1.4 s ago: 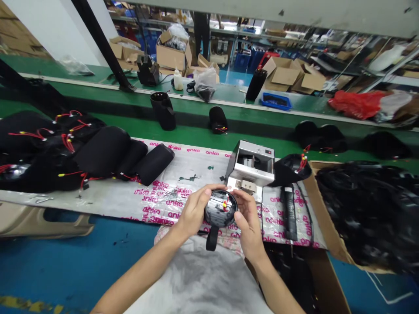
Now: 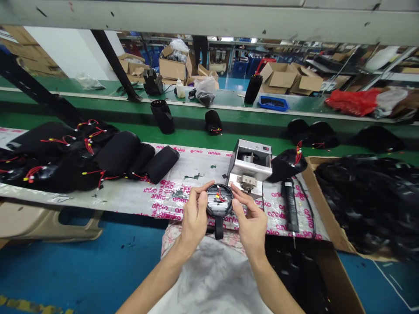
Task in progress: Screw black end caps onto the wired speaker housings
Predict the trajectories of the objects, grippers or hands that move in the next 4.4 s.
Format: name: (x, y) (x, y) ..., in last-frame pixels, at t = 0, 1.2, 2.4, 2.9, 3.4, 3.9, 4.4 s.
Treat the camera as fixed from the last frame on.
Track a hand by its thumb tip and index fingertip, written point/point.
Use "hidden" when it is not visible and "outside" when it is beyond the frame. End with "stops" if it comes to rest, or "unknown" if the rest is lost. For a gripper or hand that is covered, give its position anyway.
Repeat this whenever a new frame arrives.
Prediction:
black electric screwdriver: (290, 206) (290, 206) (290, 206) (290, 206) (355, 187) (278, 169) (291, 176)
left hand: (205, 191)/(212, 187) (219, 220)/(213, 183) (225, 180)/(235, 191) (222, 181)/(231, 195) stops
right hand: (233, 199)/(230, 196) (234, 196)/(230, 193) (228, 199)/(229, 199) (285, 193)/(293, 192) outside/(325, 185) (317, 163)/(254, 160) (288, 175)/(261, 170)

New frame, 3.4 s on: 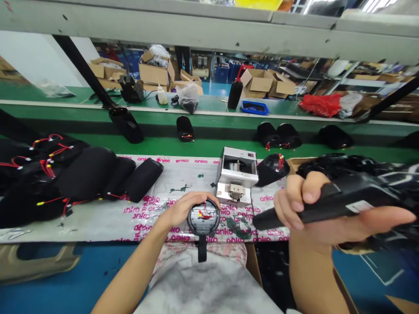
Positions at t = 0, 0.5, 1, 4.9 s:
black electric screwdriver: (334, 199) (258, 182) (254, 206) (187, 173)
left hand: (208, 195)/(219, 209) (209, 195)/(220, 210) (208, 194)/(219, 209) (225, 236)/(201, 199)
right hand: outside/(307, 202) (298, 177)/(238, 174) (267, 221)/(238, 212) (229, 147)/(166, 202)

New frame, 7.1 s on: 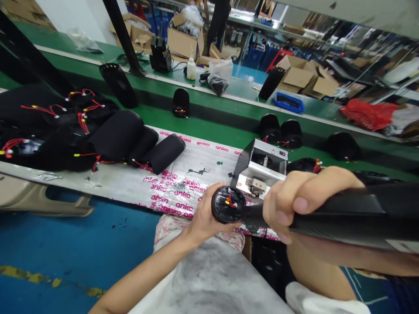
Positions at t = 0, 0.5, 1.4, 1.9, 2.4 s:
black electric screwdriver: (337, 216) (337, 215) (330, 224) (334, 223) (335, 225)
right hand: (372, 217)/(305, 213) (358, 217)/(304, 210) unknown

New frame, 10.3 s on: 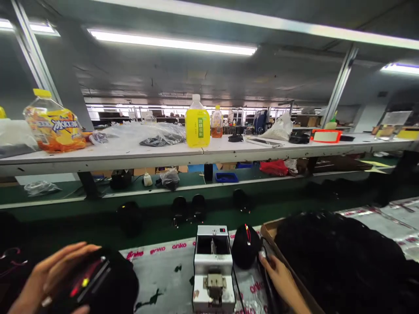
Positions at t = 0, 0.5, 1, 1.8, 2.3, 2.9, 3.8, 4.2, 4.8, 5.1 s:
black electric screwdriver: (270, 275) (264, 290) stops
black end cap with strap: hidden hidden (312, 249) (223, 311) (212, 285) (195, 284) (194, 288) (197, 288) (195, 313) outside
right hand: (258, 253)/(261, 261) (286, 232)/(290, 230) (319, 247)/(299, 238) (222, 301)/(209, 281) (213, 273)/(200, 266) (197, 266)/(180, 258) (196, 270)/(179, 263) (198, 272)/(181, 263) outside/(183, 283) outside/(169, 291)

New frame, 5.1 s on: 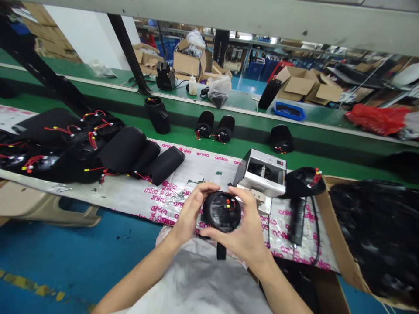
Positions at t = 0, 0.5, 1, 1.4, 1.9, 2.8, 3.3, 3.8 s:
black cylindrical speaker housing: (205, 124) (205, 124) (205, 124) (205, 124) (205, 124) (205, 124) (191, 117) (215, 88)
left hand: (205, 195)/(218, 191) (209, 196)/(221, 188) (206, 203)/(212, 195) (207, 202)/(216, 193) (209, 198)/(222, 193) (213, 201)/(227, 195) (206, 104)/(200, 100) (221, 87)/(217, 91)
right hand: (204, 230)/(228, 188) (232, 211)/(235, 194) (231, 217)/(234, 200) (233, 217)/(234, 199) (227, 224)/(234, 201) (251, 215)/(246, 209) unknown

